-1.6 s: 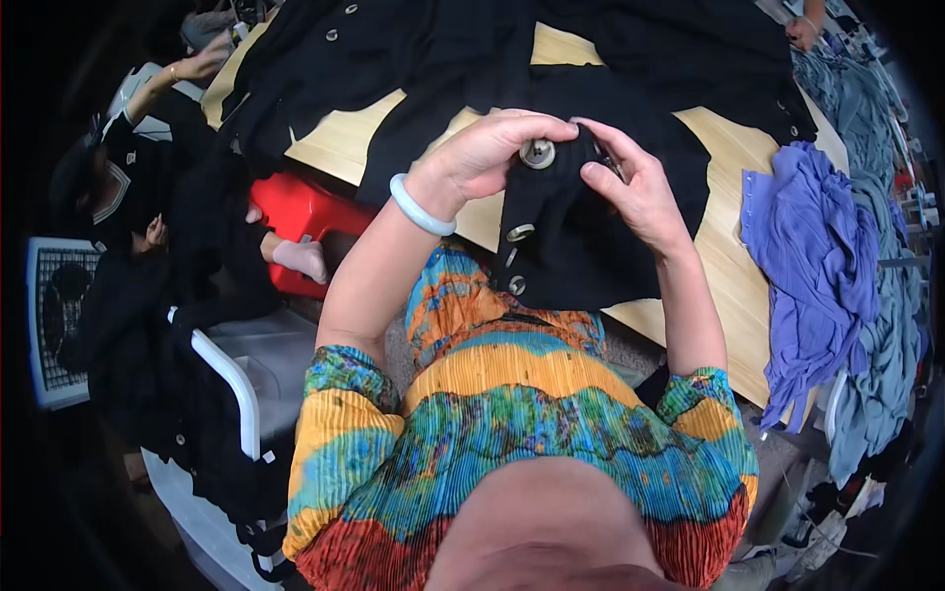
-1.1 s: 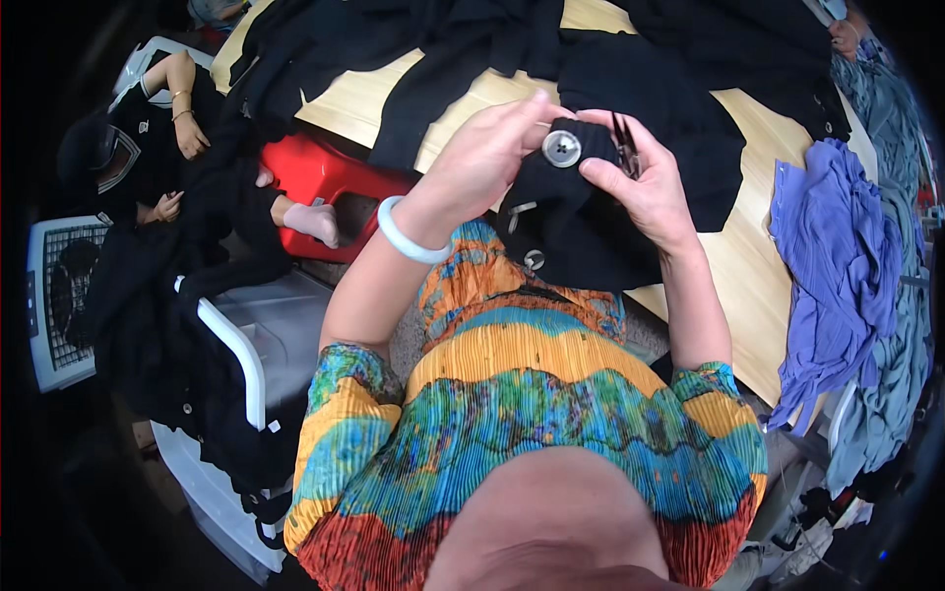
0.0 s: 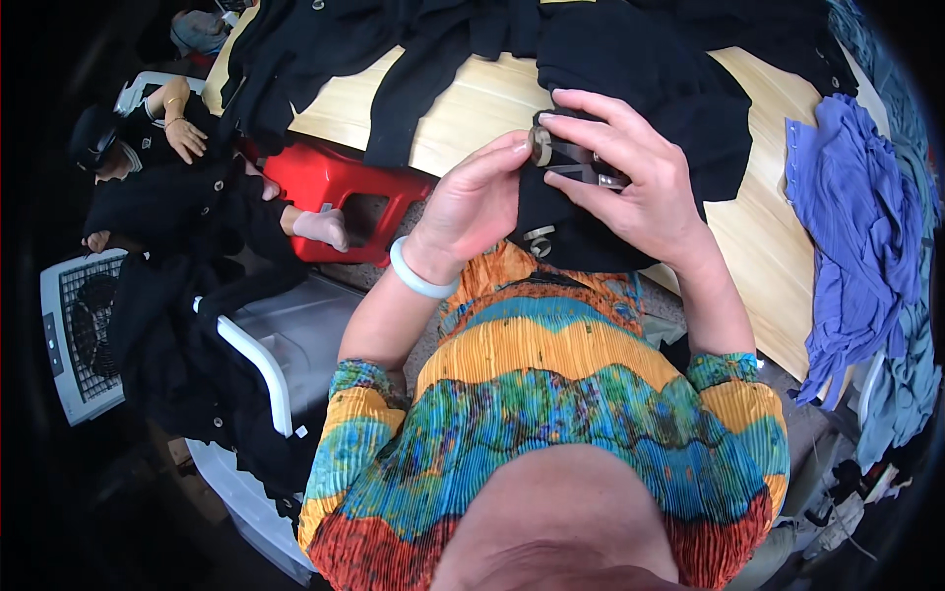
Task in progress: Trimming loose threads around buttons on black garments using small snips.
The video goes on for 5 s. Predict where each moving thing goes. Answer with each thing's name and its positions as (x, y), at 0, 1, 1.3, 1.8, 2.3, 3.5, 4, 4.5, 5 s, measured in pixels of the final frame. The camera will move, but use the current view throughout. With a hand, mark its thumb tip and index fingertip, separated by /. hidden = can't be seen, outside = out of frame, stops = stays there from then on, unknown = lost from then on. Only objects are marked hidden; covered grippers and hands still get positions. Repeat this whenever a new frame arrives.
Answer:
small metal thread snips: (588, 168) (638, 210) (618, 214) (612, 205) (614, 202) (597, 189) (619, 177) (627, 114) (634, 104)
left hand: (516, 143)/(553, 127) (533, 162)/(546, 132) (531, 179)/(540, 142) (535, 184)/(545, 144) (537, 165)/(547, 138) (539, 172)/(552, 136) (516, 154)/(560, 127) (498, 114)/(558, 124) (531, 170)/(545, 135)
right hand: (568, 177)/(556, 124) (616, 225)/(632, 189) (596, 227)/(612, 201) (591, 219)/(603, 191) (590, 213)/(606, 188) (581, 200)/(604, 176) (582, 195)/(606, 127) (588, 110)/(607, 73) (594, 101)/(598, 69)

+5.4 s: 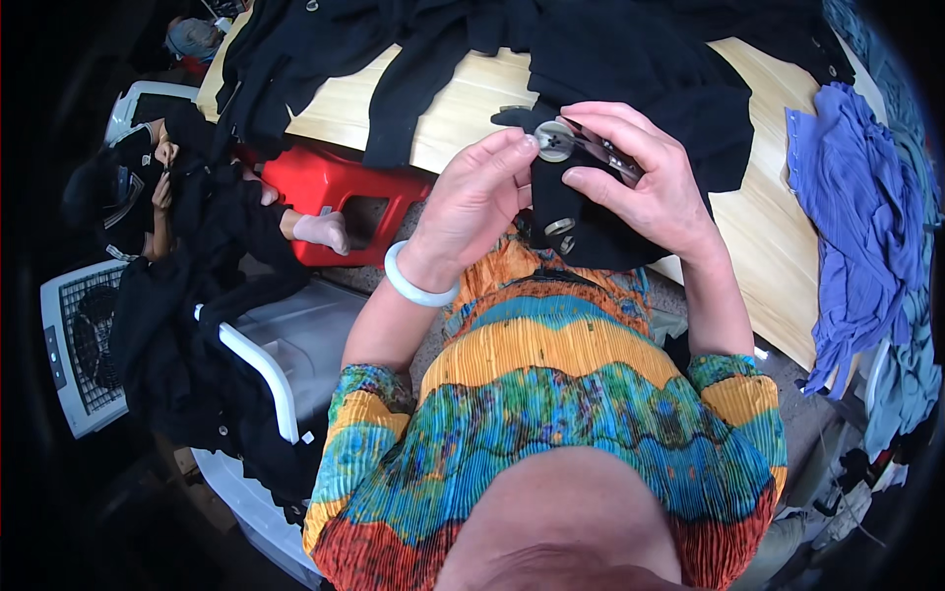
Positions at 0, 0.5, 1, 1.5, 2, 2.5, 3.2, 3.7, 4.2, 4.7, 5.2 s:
small metal thread snips: (604, 151) (592, 171) (659, 152) (600, 209) (598, 202) (623, 201) (691, 131) (678, 83) (684, 151) (648, 147) (638, 156)
left hand: (520, 140)/(550, 133) (535, 149)/(550, 148) (525, 158)/(553, 132) (512, 164)/(539, 116) (518, 166)/(539, 122) (524, 168)/(545, 125) (495, 110)/(537, 93) (541, 111)/(579, 110) (555, 127)/(566, 121) (552, 142)/(563, 129) (550, 152)/(569, 139)
right hand: (580, 178)/(574, 121) (582, 166)/(581, 142) (609, 151)/(632, 119) (579, 224)/(594, 197) (575, 211)/(593, 187) (580, 194)/(593, 178) (657, 125)/(657, 97) (629, 89)/(641, 60) (633, 144)/(652, 104) (616, 148)/(618, 144) (601, 159)/(610, 148)

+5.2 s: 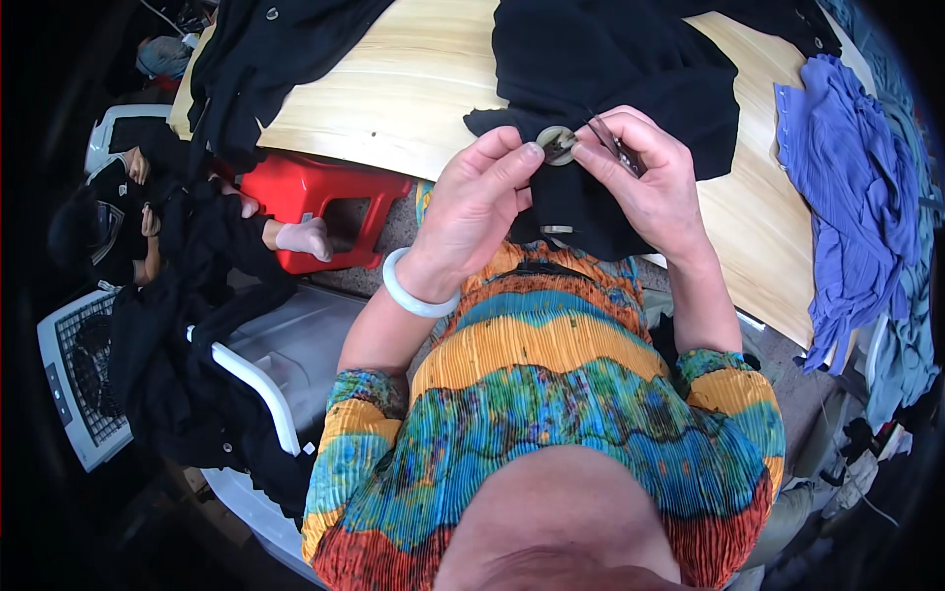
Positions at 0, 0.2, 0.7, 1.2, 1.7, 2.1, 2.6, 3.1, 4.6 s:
black buttoned garment: (613, 106) (612, 110) (613, 106) (614, 110) (615, 110) (616, 113) (617, 112) (616, 112) (606, 126)
small metal thread snips: (616, 146) (636, 148) (593, 176) (653, 212) (617, 191) (617, 226) (593, 208) (582, 204) (600, 220)
left hand: (520, 148)/(540, 132) (528, 142)/(539, 133) (533, 156)/(544, 148) (520, 176)/(549, 128) (532, 174)/(559, 138) (509, 182)/(532, 124) (513, 185)/(541, 128) (515, 187)/(540, 134) (496, 171)/(523, 171)
right hand: (575, 152)/(585, 139) (588, 150)/(595, 130) (595, 165)/(585, 147) (612, 215)/(644, 148) (615, 175)/(615, 149) (590, 246)/(604, 203) (565, 225)/(587, 189) (562, 213)/(578, 189) (587, 228)/(582, 207)

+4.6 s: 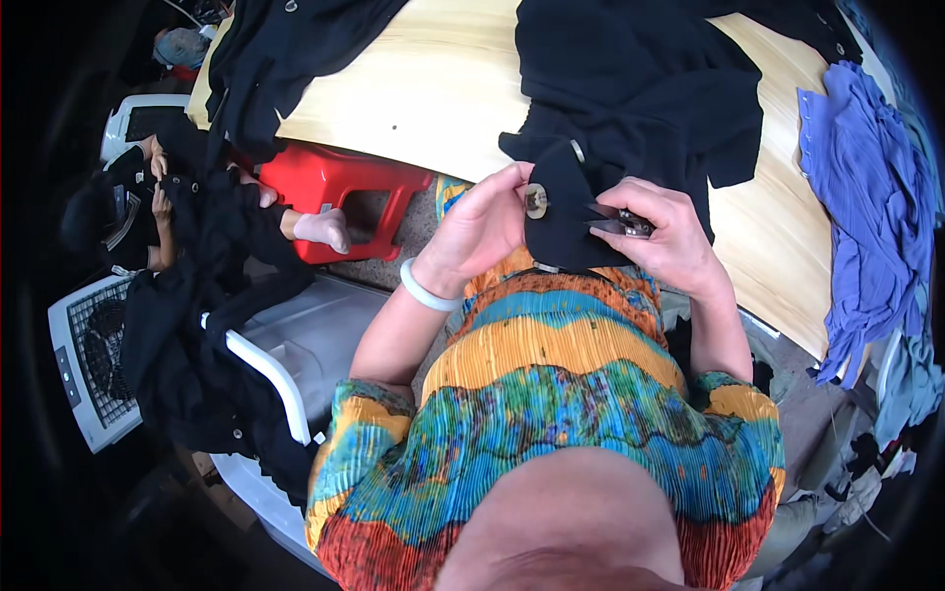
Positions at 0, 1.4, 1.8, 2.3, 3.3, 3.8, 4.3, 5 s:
black buttoned garment: (628, 126) (632, 131) (626, 133) (626, 136) (626, 137) (620, 141) (622, 137) (651, 119)
small metal thread snips: (620, 222) (577, 120) (584, 109) (607, 103) (604, 100) (603, 132) (644, 112) (645, 99)
left hand: (516, 169)/(543, 169) (548, 164)/(542, 143) (547, 159)/(532, 121) (541, 168)/(524, 118) (538, 168)/(526, 109) (506, 160)/(501, 104) (525, 138)/(499, 68) (589, 157)/(570, 89)
right hand: (607, 229)/(603, 208) (555, 129)/(569, 112) (561, 121)/(569, 128) (575, 119)/(574, 131) (580, 119)/(579, 130) (563, 140)/(557, 124) (604, 109)/(601, 102) (620, 108)/(605, 103)

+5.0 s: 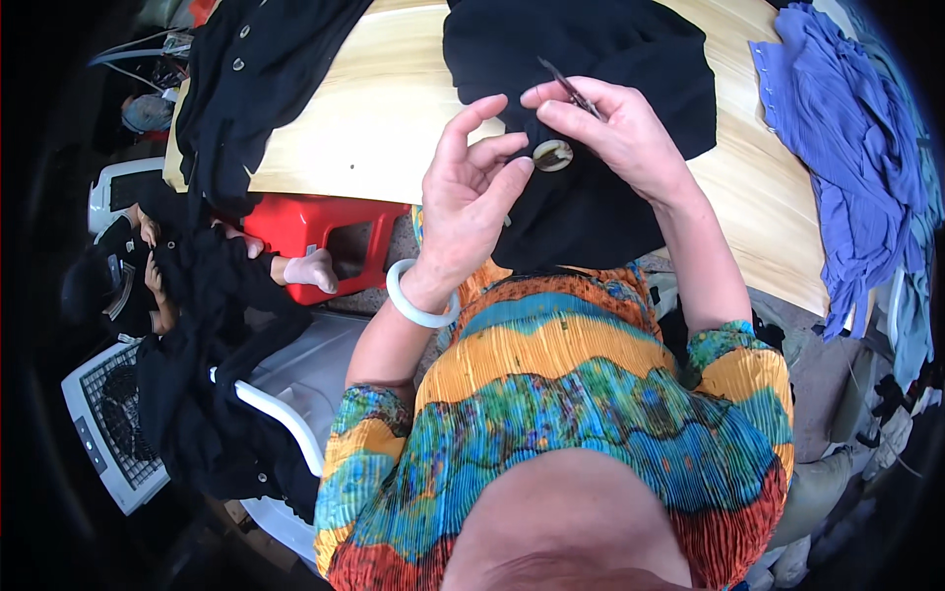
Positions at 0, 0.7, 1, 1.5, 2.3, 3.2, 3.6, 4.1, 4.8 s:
black buttoned garment: (583, 111) (556, 132) (554, 139) (564, 113) (579, 107) (575, 97) stops
small metal thread snips: (573, 92) (630, 80) (653, 77) (689, 73) (682, 98) (626, 154) (650, 154) (649, 158) (600, 173)
left hand: (526, 164)/(496, 100) (442, 162)/(436, 119) (398, 132)/(399, 113) (389, 37)/(398, 27) (520, 119)/(528, 121) (486, 95)/(513, 96) (436, 77)/(500, 81) (495, 133)/(525, 132) (531, 149)/(537, 153)
right hand: (546, 108)/(535, 105) (633, 43)/(620, 42) (637, 124)/(657, 77) (632, 87)/(638, 49) (649, 85)/(655, 62) (582, 166)/(582, 127) (598, 160)/(593, 135) (601, 161)/(607, 127) (604, 155)/(584, 139)

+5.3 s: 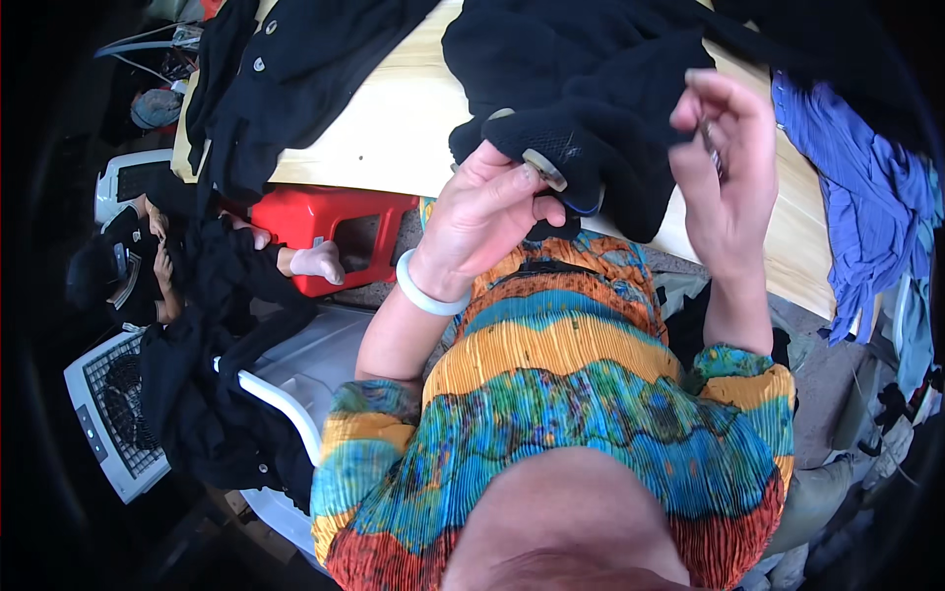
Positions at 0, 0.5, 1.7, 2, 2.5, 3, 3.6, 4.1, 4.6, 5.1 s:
small metal thread snips: (712, 149) (611, 187) (653, 137) (663, 125) (650, 146) (553, 257) (674, 96) (666, 91) (613, 159) (656, 125)
left hand: (528, 167)/(548, 129) (525, 177)/(538, 128) (505, 160)/(519, 118) (490, 124)/(516, 95) (491, 97)/(519, 83) (492, 71)/(505, 68) (483, 68)/(553, 76) (525, 112)/(555, 106) (500, 135)/(547, 104) (521, 143)/(544, 105)
right hand: (660, 139)/(689, 85) (590, 206)/(606, 171) (649, 98)/(650, 76) (623, 124)/(634, 73) (607, 143)/(603, 101) (566, 231)/(547, 208) (614, 101)/(616, 79) (611, 99)/(614, 80) (586, 166)/(560, 111) (613, 127)/(607, 94)

